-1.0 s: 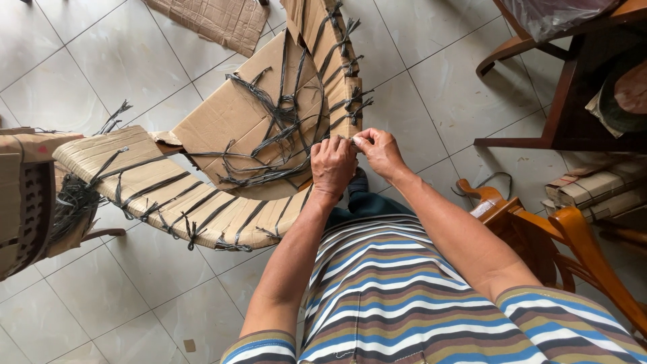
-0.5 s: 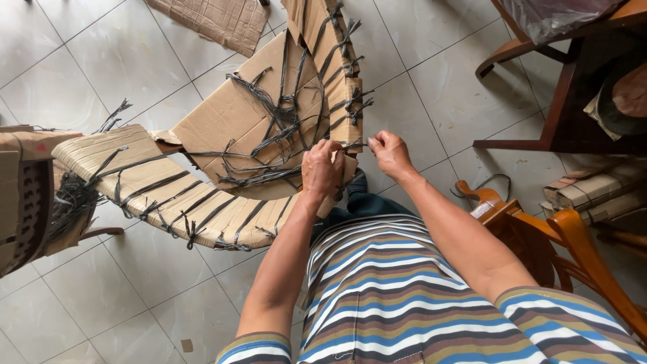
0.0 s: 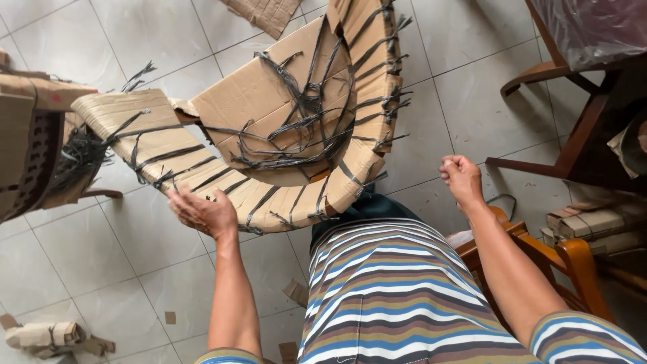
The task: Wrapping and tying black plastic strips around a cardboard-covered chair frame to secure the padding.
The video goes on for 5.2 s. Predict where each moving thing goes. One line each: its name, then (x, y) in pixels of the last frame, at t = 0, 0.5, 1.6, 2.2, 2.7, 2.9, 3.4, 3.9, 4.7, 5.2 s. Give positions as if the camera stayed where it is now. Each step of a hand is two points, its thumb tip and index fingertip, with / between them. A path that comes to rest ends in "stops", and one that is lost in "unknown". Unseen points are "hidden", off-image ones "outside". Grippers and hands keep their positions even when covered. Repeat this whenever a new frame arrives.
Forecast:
long black plastic strip: hidden hidden (316, 132) (271, 149) (237, 216) (237, 227) (275, 248) (286, 251) (230, 223) (258, 230)
left hand: (216, 191)/(184, 184) (215, 199)/(177, 203) (214, 198)/(173, 202) (218, 202)/(181, 202) (214, 182)/(233, 189) (179, 183)/(195, 192) (164, 196)/(184, 202) (178, 240)/(194, 241) (211, 199)/(218, 207) (232, 207)/(230, 210)
right hand: (448, 163)/(444, 161) (331, 116)/(327, 112) (311, 157)/(319, 158) (274, 152)/(272, 137) (245, 227)/(239, 220) (266, 242)/(261, 246) (358, 278)/(355, 284) (393, 268)/(392, 272) (255, 241)/(251, 240) (289, 254)/(286, 255)

